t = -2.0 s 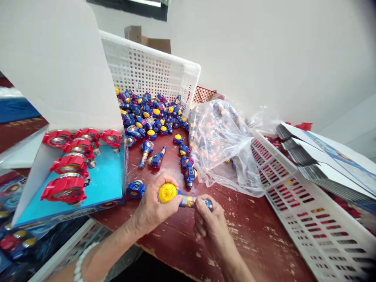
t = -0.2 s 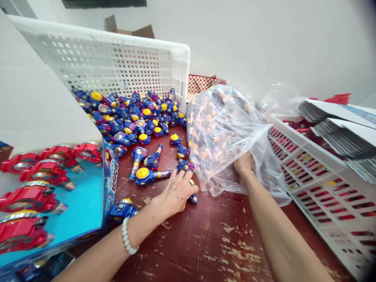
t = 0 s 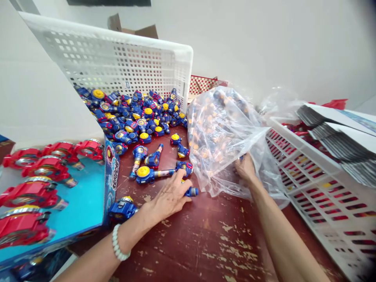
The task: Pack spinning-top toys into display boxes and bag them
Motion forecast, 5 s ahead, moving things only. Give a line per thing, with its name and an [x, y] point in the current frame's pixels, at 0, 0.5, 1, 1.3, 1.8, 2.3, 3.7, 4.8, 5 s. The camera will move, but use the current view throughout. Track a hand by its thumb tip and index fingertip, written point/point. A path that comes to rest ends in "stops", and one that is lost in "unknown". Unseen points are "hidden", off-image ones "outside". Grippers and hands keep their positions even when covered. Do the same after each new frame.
blue spinning-top launcher: [187, 190] [171, 233] [157, 260] [153, 267] outside outside [160, 241] [134, 187] [134, 187]
candy tube with blue cap: hidden [217, 206] [204, 244] [199, 255] [198, 279] outside [192, 238] [154, 184] [154, 184]
left hand: [187, 197]/[191, 190] [184, 228]/[186, 217] outside/[177, 259] outside/[176, 271] outside outside [168, 267]/[182, 246] [188, 176]/[190, 164] [183, 173]/[182, 160]
right hand: [234, 156]/[240, 152] [220, 211]/[225, 198] [195, 263]/[200, 247] [189, 274]/[194, 262] outside outside [207, 238]/[207, 258] [229, 159]/[231, 157] unknown

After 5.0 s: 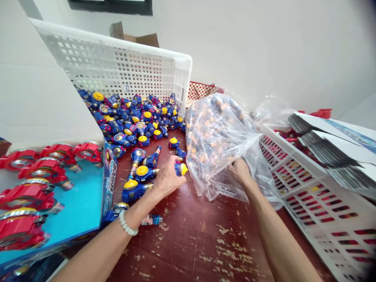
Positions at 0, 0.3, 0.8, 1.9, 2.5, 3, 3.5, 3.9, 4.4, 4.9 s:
blue spinning-top launcher: [180, 168] [165, 194] [161, 242] [152, 238] [151, 177] [141, 172] stops
candy tube with blue cap: hidden [217, 194] [200, 218] [188, 247] [168, 186] [160, 187] stops
blue spinning-top launcher: [181, 154] [181, 154] [181, 154] [181, 154] [181, 154] [181, 154] [171, 156] [173, 203] [165, 226] [169, 216]
candy tube with blue cap: hidden hidden hidden hidden hidden hidden [236, 175] [205, 227] [198, 245] [199, 243]
left hand: [181, 176]/[180, 163] [172, 190]/[167, 183] [166, 228]/[165, 221] [165, 253]/[161, 232] [161, 176]/[157, 175] [180, 161]/[188, 154] [171, 147]/[174, 153] [178, 197]/[174, 198] [181, 247]/[170, 222] [181, 230]/[173, 209]

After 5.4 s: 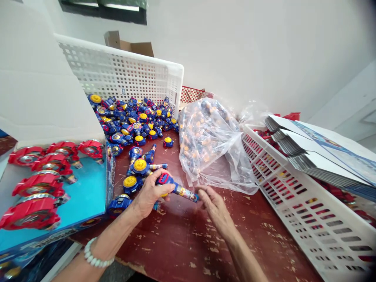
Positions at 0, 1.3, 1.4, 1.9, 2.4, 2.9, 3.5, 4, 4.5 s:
blue spinning-top launcher: [168, 142] [165, 143] [166, 153] [156, 180] [145, 185] [139, 180] [154, 164] [168, 167] [168, 167]
candy tube with blue cap: hidden hidden [232, 154] [189, 164] [178, 175] [170, 176] [174, 167] [181, 176] [181, 176]
left hand: [174, 184]/[170, 179] [169, 130]/[172, 138] [171, 139]/[170, 144] [164, 169]/[161, 165] [150, 168]/[149, 168] [147, 166]/[143, 167] [155, 155]/[152, 154] [138, 143]/[122, 136] [148, 146]/[144, 140]

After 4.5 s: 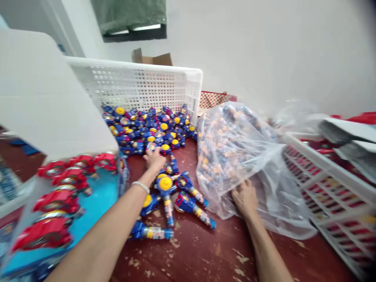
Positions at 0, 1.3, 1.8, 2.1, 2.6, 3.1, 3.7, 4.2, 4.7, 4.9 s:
blue spinning-top launcher: [153, 149] [173, 204] [173, 223] [173, 227] [173, 235] [170, 224] [183, 171] stops
candy tube with blue cap: hidden [247, 202] [219, 221] [215, 232] [214, 241] [209, 231] [196, 186] [198, 178] stops
blue spinning-top launcher: hidden hidden hidden hidden hidden hidden hidden [158, 155] [166, 173] [173, 204]
left hand: [166, 158]/[162, 151] [182, 207]/[179, 199] [177, 227]/[176, 218] [176, 231]/[175, 223] [183, 250]/[177, 232] [176, 232]/[172, 223] [167, 161]/[161, 154] [165, 157]/[158, 152] [175, 166]/[172, 167] [184, 196]/[182, 192]
right hand: [236, 185]/[236, 176] [247, 211]/[241, 201] [213, 239]/[214, 223] [204, 258]/[214, 231] [209, 255]/[211, 242] [213, 250]/[206, 237] [204, 193]/[203, 187] [250, 183]/[248, 181] unknown

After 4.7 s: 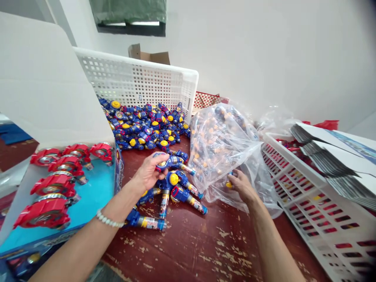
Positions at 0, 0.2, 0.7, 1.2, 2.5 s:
blue spinning-top launcher: [160, 162] [167, 186] [167, 206] [163, 208] [158, 205]
candy tube with blue cap: hidden [221, 187] [201, 209] [198, 216] [189, 223]
left hand: [169, 156]/[166, 157] [177, 179]/[174, 178] [175, 195]/[174, 195] [174, 206]/[173, 201] [167, 206]/[169, 199]

